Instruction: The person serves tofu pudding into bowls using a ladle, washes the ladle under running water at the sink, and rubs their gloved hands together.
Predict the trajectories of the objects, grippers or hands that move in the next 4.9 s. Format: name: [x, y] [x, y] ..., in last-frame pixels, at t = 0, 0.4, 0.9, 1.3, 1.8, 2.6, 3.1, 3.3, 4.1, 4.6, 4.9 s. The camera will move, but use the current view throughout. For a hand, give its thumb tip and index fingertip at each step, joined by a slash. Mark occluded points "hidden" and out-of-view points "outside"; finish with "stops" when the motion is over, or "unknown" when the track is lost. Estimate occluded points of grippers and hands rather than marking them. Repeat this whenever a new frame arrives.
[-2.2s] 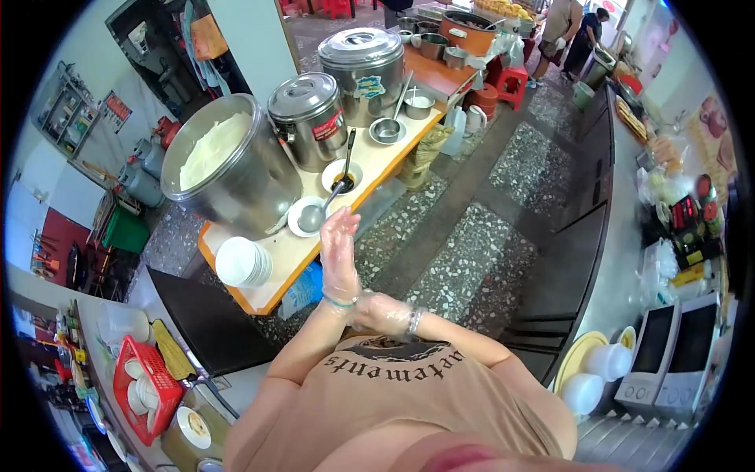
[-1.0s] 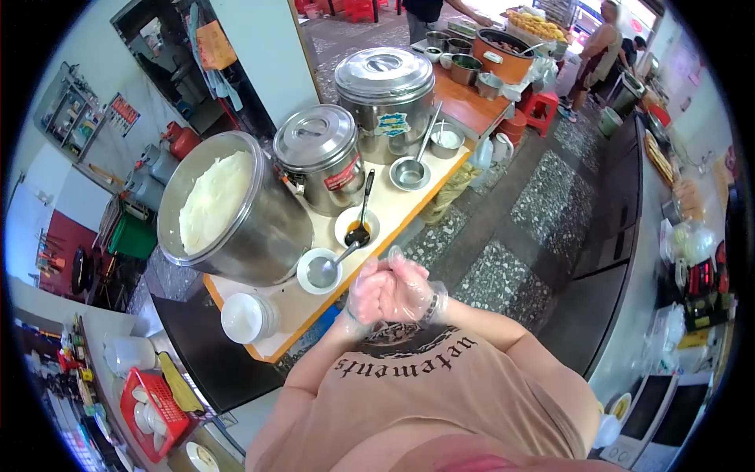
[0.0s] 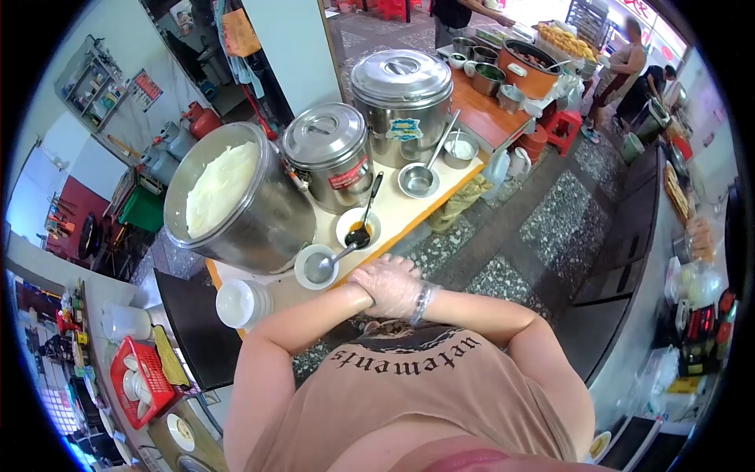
left hand: [414, 275]/[417, 267] [376, 182]/[376, 170] [346, 174]/[355, 151] [301, 188]/[322, 173] [299, 267]/[306, 244] [371, 318]/[385, 314] [403, 338]/[424, 354] [513, 335]/[512, 344] [659, 231]/[652, 250] [629, 230]/[631, 228] [635, 245]/[636, 245]
right hand: [363, 307]/[356, 282] [366, 278]/[369, 230] [347, 277]/[328, 253] [322, 298]/[299, 287] [348, 355]/[319, 347] [395, 381]/[388, 373] [425, 411]/[426, 405] [479, 393]/[468, 375] [626, 295]/[621, 299] [639, 227]/[646, 210] [623, 219]/[625, 209]

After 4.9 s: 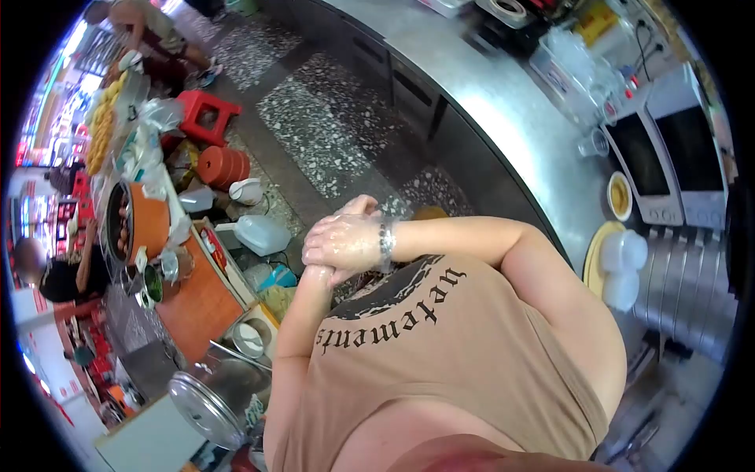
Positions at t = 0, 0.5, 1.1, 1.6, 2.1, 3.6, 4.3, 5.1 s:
left hand: [383, 221]/[381, 203] [370, 161]/[368, 145] [399, 48]/[400, 58] [293, 23]/[325, 9] [238, 128]/[201, 117] [173, 147]/[169, 158] [196, 120]/[207, 135] [135, 152]/[149, 122]
right hand: [335, 286]/[313, 262] [311, 217]/[304, 202] [389, 23]/[376, 41] [302, 30]/[287, 57] [213, 91]/[196, 130] [187, 169]/[168, 189] [203, 151]/[185, 177] [165, 111]/[157, 109]

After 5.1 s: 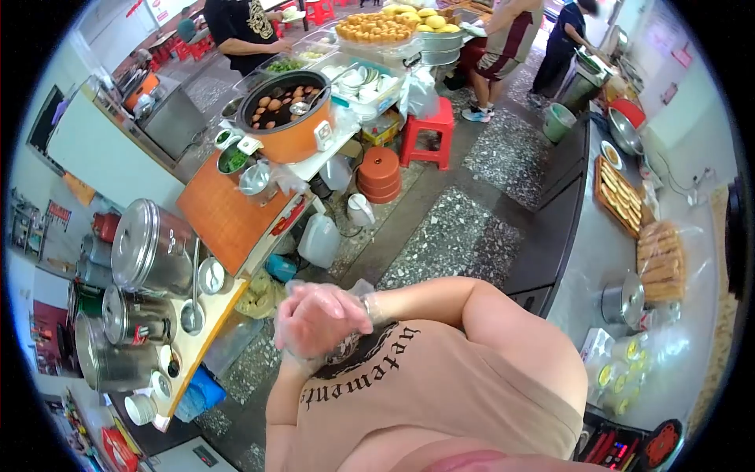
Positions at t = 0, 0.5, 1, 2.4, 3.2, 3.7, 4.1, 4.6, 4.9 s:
left hand: [291, 315]/[337, 312] [262, 279]/[277, 250] [277, 265]/[281, 245] [256, 471]/outside outside outside unknown
right hand: [365, 297]/[359, 308] [315, 252]/[278, 272] [296, 329]/[277, 276] [248, 455]/[248, 445] outside outside/[138, 469] outside outside outside

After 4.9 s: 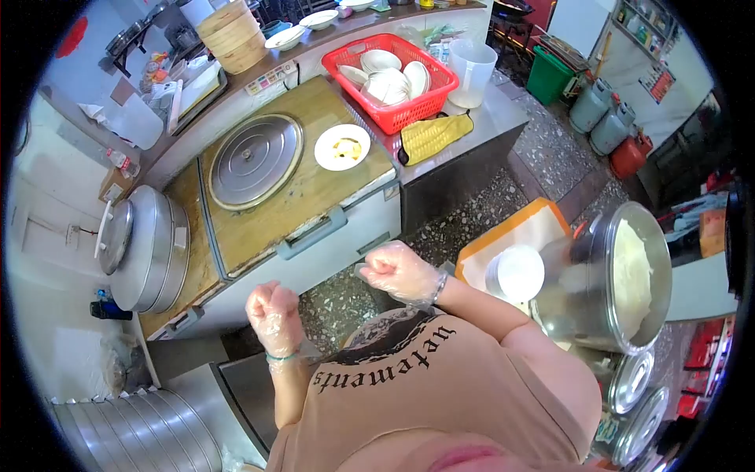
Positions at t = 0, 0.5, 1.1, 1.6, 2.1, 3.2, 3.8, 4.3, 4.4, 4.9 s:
left hand: [285, 291]/[271, 315] [378, 148]/[362, 158] [393, 83]/[385, 89] [420, 65]/[420, 69] [421, 60]/[422, 64] [418, 62]/[422, 64] [432, 86]/[435, 87] [419, 77]/[422, 80] [421, 65]/[426, 69] [407, 50]/[419, 56]
right hand: [364, 273]/[391, 271] [436, 135]/[442, 153] [460, 11]/[457, 8] outside outside/[440, 1] [418, 53]/[417, 63] [407, 73]/[407, 84] [410, 63]/[402, 66] [409, 61]/[400, 64] [414, 47]/[404, 54]

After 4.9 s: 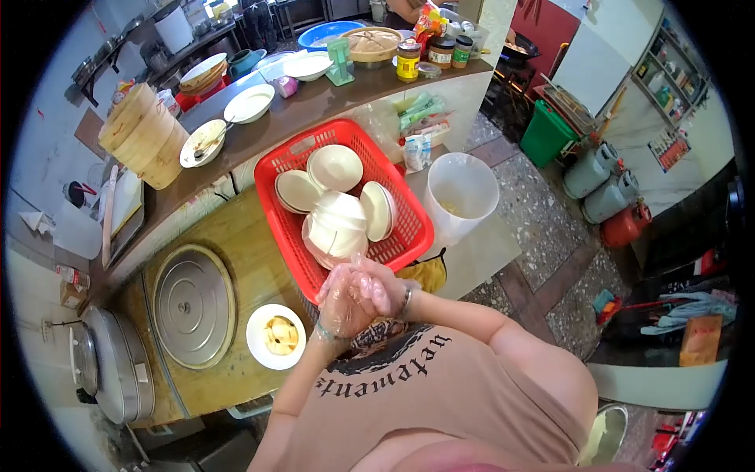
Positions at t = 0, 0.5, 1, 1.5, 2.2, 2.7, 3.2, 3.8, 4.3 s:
white bowl of tofu pudding with syrup: [276, 336] [276, 336] [276, 336] [276, 336] [275, 333] [268, 315] stops
left hand: [340, 271]/[358, 287] [326, 258]/[345, 243] [347, 237]/[345, 224] [341, 296]/[340, 289] [246, 348]/[255, 343] [236, 334]/[236, 327] [304, 423]/[309, 412] outside outside
right hand: [352, 265]/[333, 286] [348, 269]/[331, 267] [344, 305]/[325, 281] [369, 353]/[378, 352] [294, 343]/[293, 335] [289, 329]/[291, 322] [278, 391]/[276, 376] outside outside

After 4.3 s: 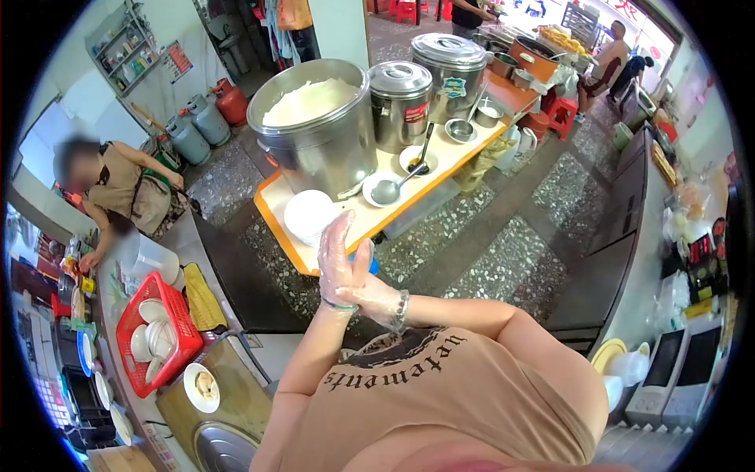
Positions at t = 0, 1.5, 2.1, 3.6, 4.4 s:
left hand: [365, 244]/[351, 217] [416, 291]/[414, 280] [333, 385]/[220, 329] [446, 454]/[460, 394] [385, 465]/[259, 442]
right hand: [338, 291]/[328, 268] [397, 312]/[382, 297] [581, 299]/[602, 211] unknown

